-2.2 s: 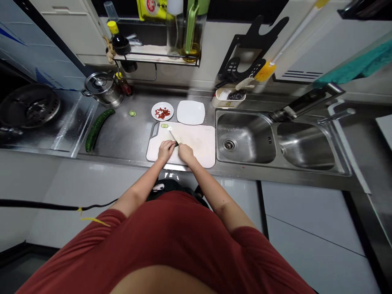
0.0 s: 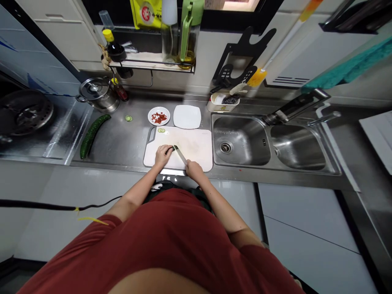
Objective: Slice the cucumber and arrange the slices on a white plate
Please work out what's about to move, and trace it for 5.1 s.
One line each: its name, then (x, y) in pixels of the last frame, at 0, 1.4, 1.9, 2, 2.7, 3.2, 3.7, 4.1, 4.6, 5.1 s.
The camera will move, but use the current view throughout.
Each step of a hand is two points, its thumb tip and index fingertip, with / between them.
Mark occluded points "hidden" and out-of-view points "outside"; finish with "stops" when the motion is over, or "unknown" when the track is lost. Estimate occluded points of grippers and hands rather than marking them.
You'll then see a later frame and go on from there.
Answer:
kitchen knife with black handle: (183, 158) (191, 154) (192, 153) (192, 153) (192, 154) (192, 150) (189, 147) (188, 147) (178, 149) (177, 149)
thin cucumber slice: hidden (177, 143) (165, 131) stops
left hand: (172, 149)/(173, 147) (176, 142)/(175, 142) (163, 133)/(164, 130) (163, 132)/(163, 129) (164, 132)/(164, 131) (163, 134)/(163, 132) (167, 146)/(169, 145) (171, 149)/(171, 148) stops
right hand: (188, 165)/(187, 165) (198, 157)/(194, 151) (200, 159)/(197, 153) (200, 159)/(197, 153) (199, 159)/(197, 153) (197, 158)/(196, 153) (193, 155)/(191, 154) (189, 154)/(190, 156) (183, 156)/(182, 157) (182, 157)/(182, 157)

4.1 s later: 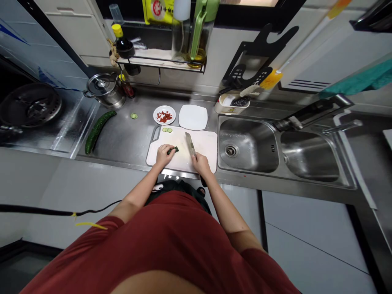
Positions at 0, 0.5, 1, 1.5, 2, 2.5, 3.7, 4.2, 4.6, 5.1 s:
kitchen knife with black handle: (192, 149) (182, 150) (181, 151) (182, 153) (182, 154) (179, 149) stops
right hand: (193, 156)/(193, 158) (187, 158)/(186, 158) (186, 159)/(185, 159) (187, 162)/(186, 162) (188, 162)/(186, 163) (185, 158)/(183, 158) stops

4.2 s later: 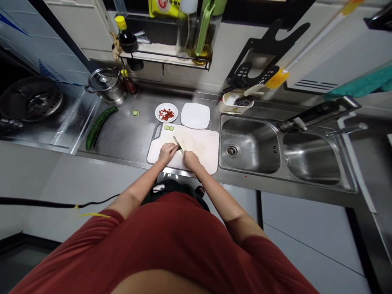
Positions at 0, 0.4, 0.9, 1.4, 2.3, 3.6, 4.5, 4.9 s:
kitchen knife with black handle: (180, 147) (178, 145) (179, 146) (177, 143) (178, 145) (178, 146) (184, 155) (186, 157)
right hand: (186, 157)/(184, 157) (185, 155)/(183, 155) (187, 157)/(184, 157) (184, 153)/(181, 152) (185, 156)/(182, 155) (185, 157)/(182, 155) (191, 166)/(189, 165) (192, 167)/(190, 166)

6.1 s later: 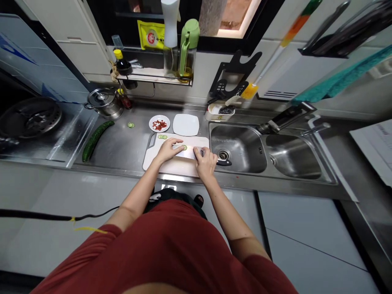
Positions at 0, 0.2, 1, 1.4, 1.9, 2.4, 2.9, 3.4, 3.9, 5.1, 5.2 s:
kitchen knife with black handle: (192, 154) (192, 156) (196, 160) (197, 160) (196, 160) (193, 159) (188, 152) (177, 155) stops
thin cucumber slice: (184, 147) (186, 149) (172, 140) (168, 136) stops
right hand: (199, 157)/(195, 148) (199, 159)/(195, 150) (204, 168)/(201, 160) (204, 168)/(202, 161) (203, 168)/(201, 161) (201, 166)/(198, 158) (193, 160)/(192, 156) (181, 162)/(181, 163) stops

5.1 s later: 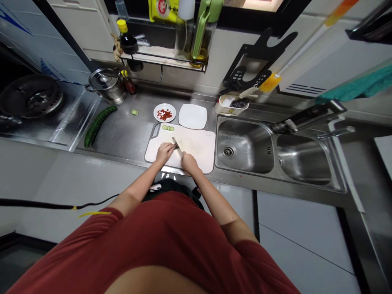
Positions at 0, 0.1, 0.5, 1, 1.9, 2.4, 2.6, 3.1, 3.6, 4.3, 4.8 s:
kitchen knife with black handle: (179, 149) (179, 148) (178, 147) (177, 146) (176, 144) (176, 146) (175, 144) (175, 144) (174, 141) (178, 149) (173, 140)

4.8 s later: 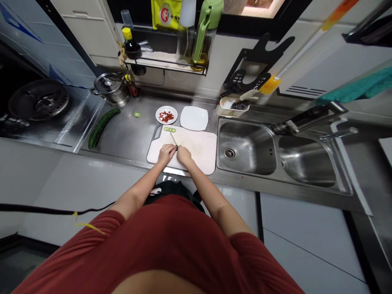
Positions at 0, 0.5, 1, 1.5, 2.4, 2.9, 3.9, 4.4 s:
kitchen knife with black handle: (175, 141) (175, 144) (181, 153) (177, 146) (183, 155) (189, 154) (195, 154) (197, 154)
thin cucumber slice: hidden hidden hidden hidden hidden hidden (186, 143) (176, 131)
left hand: (176, 149)/(177, 148) (175, 149)/(177, 148) (176, 149)/(177, 148) (175, 149)/(177, 148) (176, 149)/(177, 147) (175, 148)/(176, 147) (185, 143)/(184, 143) (175, 131)/(175, 130)
right hand: (180, 151)/(179, 150) (182, 155)/(180, 153) (187, 163)/(185, 161) (183, 158)/(182, 156) (188, 166)/(187, 164) (195, 163)/(194, 161) (200, 159)/(199, 153) (203, 161)/(203, 155)

